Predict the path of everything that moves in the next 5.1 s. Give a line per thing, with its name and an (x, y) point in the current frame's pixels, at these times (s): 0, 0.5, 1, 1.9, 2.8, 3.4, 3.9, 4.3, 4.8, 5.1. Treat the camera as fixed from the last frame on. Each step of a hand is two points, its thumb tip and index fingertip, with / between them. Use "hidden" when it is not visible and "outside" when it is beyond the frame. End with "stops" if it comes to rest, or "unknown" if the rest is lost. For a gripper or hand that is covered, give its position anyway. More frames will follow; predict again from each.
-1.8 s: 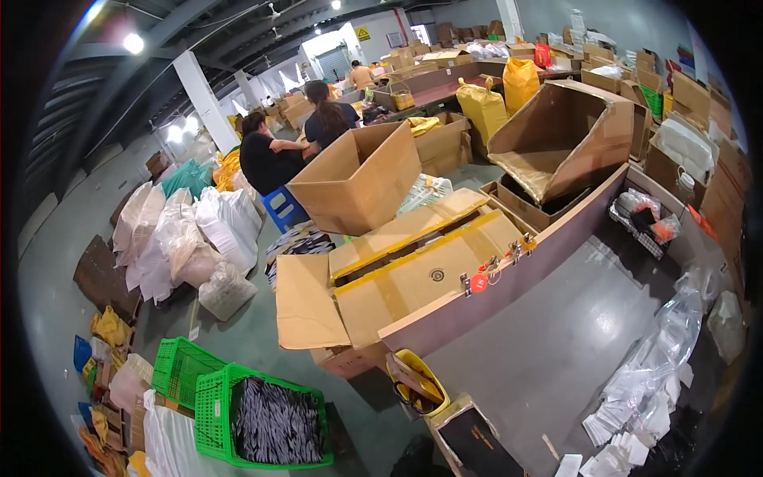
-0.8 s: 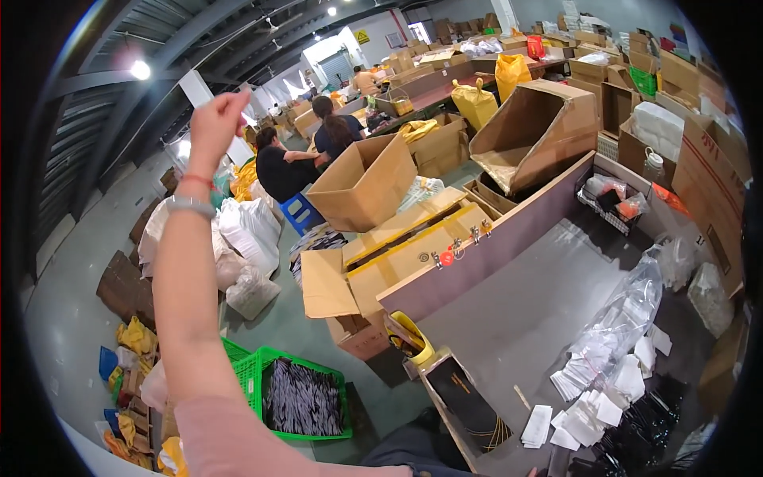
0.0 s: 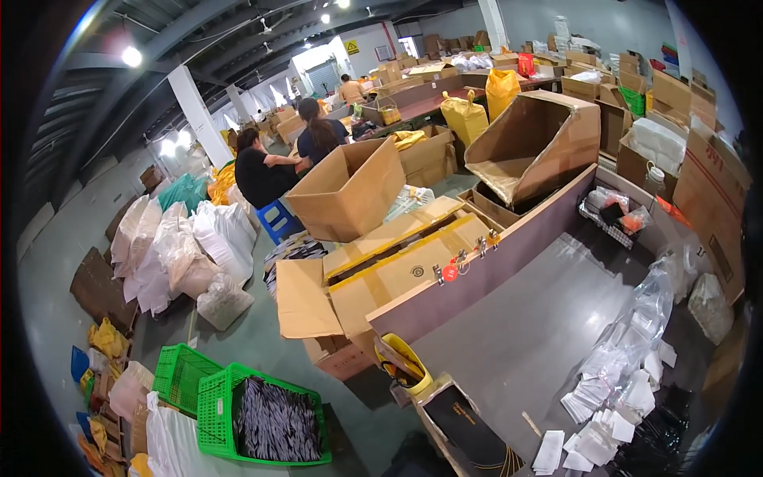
black paper sleeve with gold lines: (470, 429) (470, 429) (470, 429) (470, 429) (470, 429) (475, 436) (482, 444) stops
left hand: (343, 449)/(338, 445) (361, 448)/(357, 445) (378, 450)/(374, 447) outside/(465, 474) (491, 476)/(523, 454) (506, 471)/(516, 436) (551, 434)/(567, 417) (567, 413)/(584, 401) (582, 391)/(594, 376) (562, 411)/(582, 408)

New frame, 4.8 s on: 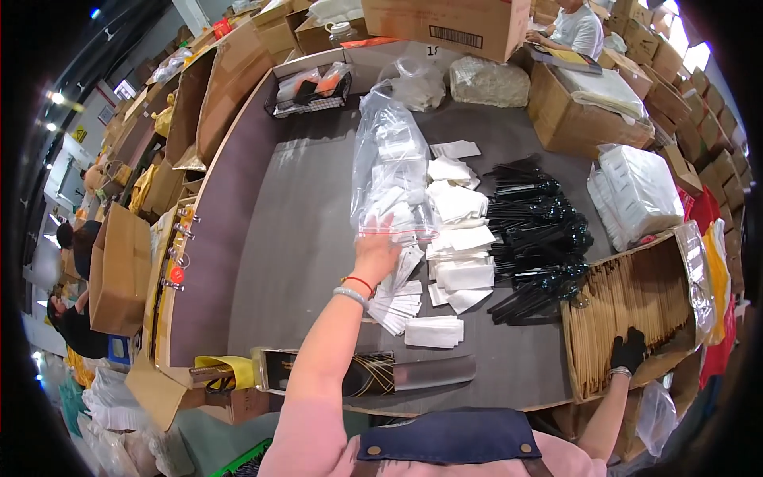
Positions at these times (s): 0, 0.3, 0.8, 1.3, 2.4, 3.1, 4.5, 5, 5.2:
curved metal packing guide: (432, 372) (432, 372) (432, 372) (432, 372) (432, 372) (432, 372) (432, 372) (475, 363) (487, 362)
black paper sleeve with gold lines: (348, 372) (348, 372) (348, 372) (348, 372) (348, 372) (348, 372) (355, 370) (376, 376) (360, 392)
wooden chopsticks: hidden hidden (641, 296) (550, 270) hidden (515, 328) hidden hidden hidden
white napkin and sachet: hidden hidden hidden (432, 318) hidden (425, 373) hidden (390, 384) hidden
left hand: (395, 247)/(394, 225) (392, 279)/(408, 260) (426, 342)/(437, 327) (423, 329)/(437, 310) (439, 369)/(440, 360) (413, 396)/(420, 380) (420, 384)/(441, 353) (387, 397)/(393, 370) (374, 403)/(373, 384)
right hand: (622, 338)/(632, 329) (623, 337)/(630, 332) (632, 336)/(636, 333) (564, 303)/(577, 276) (574, 301)/(572, 292) (503, 364)/(501, 358) (450, 379)/(460, 356) (457, 385)/(458, 364) (394, 406)/(385, 397)

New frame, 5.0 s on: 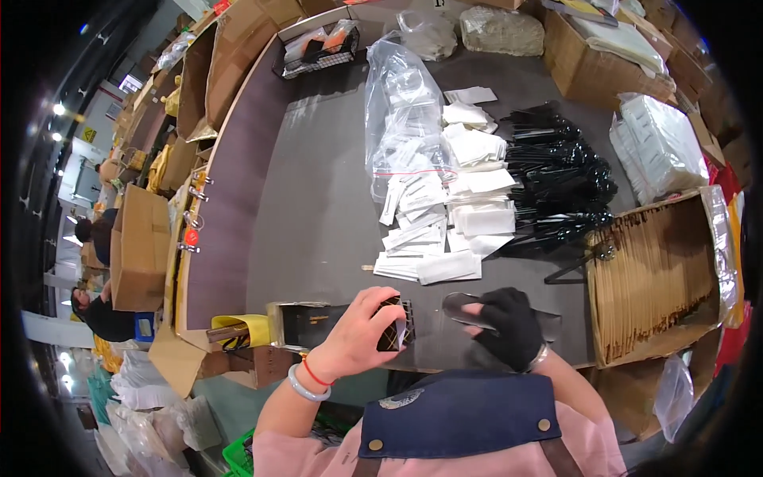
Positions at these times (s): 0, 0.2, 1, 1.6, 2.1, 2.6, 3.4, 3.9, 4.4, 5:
black paper sleeve with gold lines: (384, 324) (365, 341) (366, 350) (351, 351) (351, 346) (340, 304) (349, 303) (414, 287) (418, 290) (387, 296)
wooden chopsticks: hidden hidden hidden hidden hidden (452, 339) (485, 331) (563, 424) hidden hidden
left hand: (398, 349)/(402, 318) (383, 354)/(379, 331) (380, 366)/(391, 323) (374, 375)/(380, 316) (374, 378)/(385, 310) (383, 332)/(405, 284) (395, 324)/(415, 280) (434, 303)/(461, 266) (440, 312)/(468, 273) (411, 316)/(434, 267)
right hand: (472, 336)/(472, 312) (401, 356)/(391, 345) (412, 364)/(405, 359) (400, 369)/(387, 362) (398, 362)/(392, 361) (486, 355)/(479, 340) (532, 343)/(531, 336) (564, 460)/(561, 463) (608, 370)/(612, 363) (636, 313)/(637, 311)

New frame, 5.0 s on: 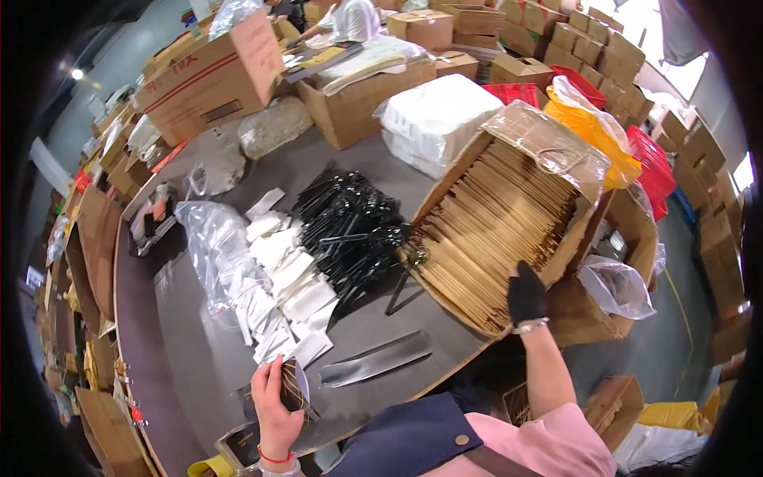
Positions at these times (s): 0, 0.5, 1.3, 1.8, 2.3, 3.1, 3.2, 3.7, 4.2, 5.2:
curved metal packing guide: (376, 359) (376, 359) (368, 362) (361, 373) (358, 378) (344, 388) stops
black paper sleeve with gold lines: (277, 394) (279, 397) (248, 384) (236, 388) (236, 388) (224, 392) (212, 394) stops
black paper sleeve with gold lines: (252, 443) (252, 443) (252, 443) (252, 443) (263, 430) (250, 427) stops
wooden chopsticks: hidden hidden hidden hidden hidden hidden hidden hidden (437, 226) (399, 277)
white napkin and sachet: hidden hidden hidden hidden hidden hidden hidden hidden (321, 348) (341, 386)
left hand: (293, 401)/(280, 359) (285, 399)/(265, 361) (261, 394)/(244, 365) (320, 402)/(284, 393) (322, 403)/(285, 392) (272, 379)/(257, 364) (260, 383)/(247, 370) (282, 356)/(279, 354) (317, 365)/(309, 349) (342, 412)/(333, 394)
right hand: (512, 273)/(516, 269) (440, 350)/(431, 344) (379, 380)/(363, 341) (386, 383)/(370, 355) (380, 387)/(361, 360) (408, 322)/(397, 299) (468, 279)/(467, 262) (520, 254)/(526, 246) (462, 264)/(467, 245) (392, 337)/(389, 326)

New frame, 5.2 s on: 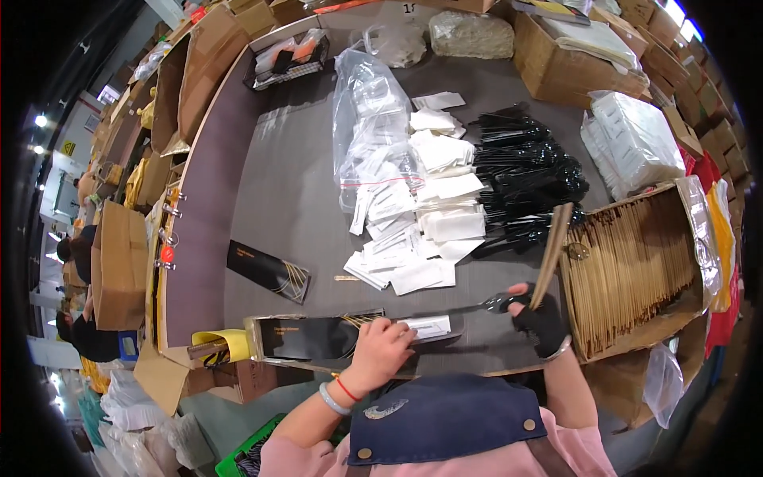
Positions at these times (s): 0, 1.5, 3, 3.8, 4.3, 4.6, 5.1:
curved metal packing guide: (436, 334) (446, 313) (441, 328) stops
black paper sleeve with gold lines: (322, 336) (280, 296) (261, 292) stops
wooden chopsticks: hidden hidden hidden (587, 227) (506, 280) (533, 279) (432, 335)
white napkin and sachet: hidden hidden hidden (429, 311) (427, 330) (422, 332) (416, 333)
left hand: (408, 352)/(414, 331) (350, 315)/(354, 302) (396, 272)/(393, 267) (415, 323)/(419, 299) (407, 360)/(414, 339) (400, 361)/(409, 339) (384, 357)/(383, 321)
right hand: (512, 307)/(512, 294) (473, 336)/(482, 300) (624, 298)/(628, 295) (591, 262)/(594, 256) (499, 337)/(502, 328) (499, 325)/(499, 326) (472, 336)/(462, 321)

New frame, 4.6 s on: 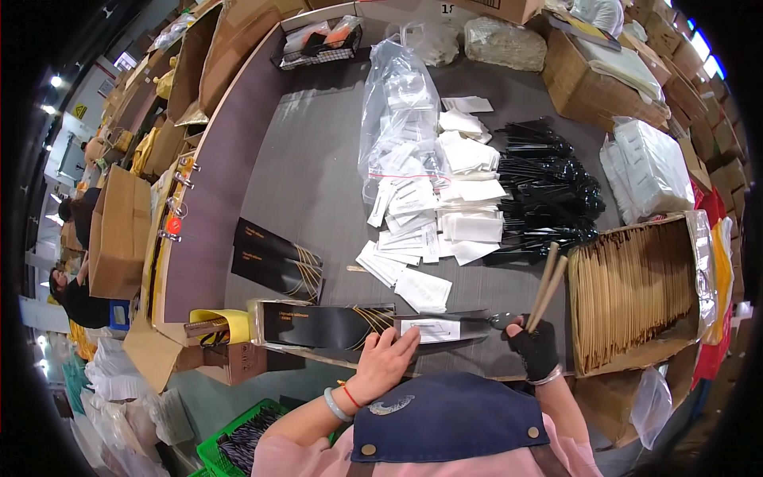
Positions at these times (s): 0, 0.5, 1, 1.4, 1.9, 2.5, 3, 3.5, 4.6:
curved metal packing guide: (465, 327) (465, 327) (465, 327) (448, 315) (456, 323) (434, 328) stops
black paper sleeve with gold lines: (328, 327) (324, 325) (356, 324) (326, 303) (278, 238) stops
black paper sleeve with gold lines: hidden hidden hidden (303, 331) (324, 323) stops
wooden chopsticks: (545, 289) (440, 334) hidden hidden hidden hidden hidden hidden hidden
white napkin and sachet: hidden hidden hidden hidden hidden hidden hidden (440, 275) (442, 325)
left hand: (405, 357)/(417, 336) (390, 352)/(394, 315) (415, 346)/(427, 307) (384, 321)/(399, 311) (399, 330)/(374, 298) (383, 299)/(377, 272) (395, 261)/(389, 250) (419, 278)/(420, 271) (421, 352)/(431, 329)
right hand: (508, 330)/(507, 332) (478, 339)/(470, 323) (440, 339)/(443, 326) (472, 339)/(479, 304) (471, 348)/(480, 312) (419, 310)/(422, 282) (519, 289)/(524, 268) (614, 323)/(622, 317) (586, 264)/(585, 261)

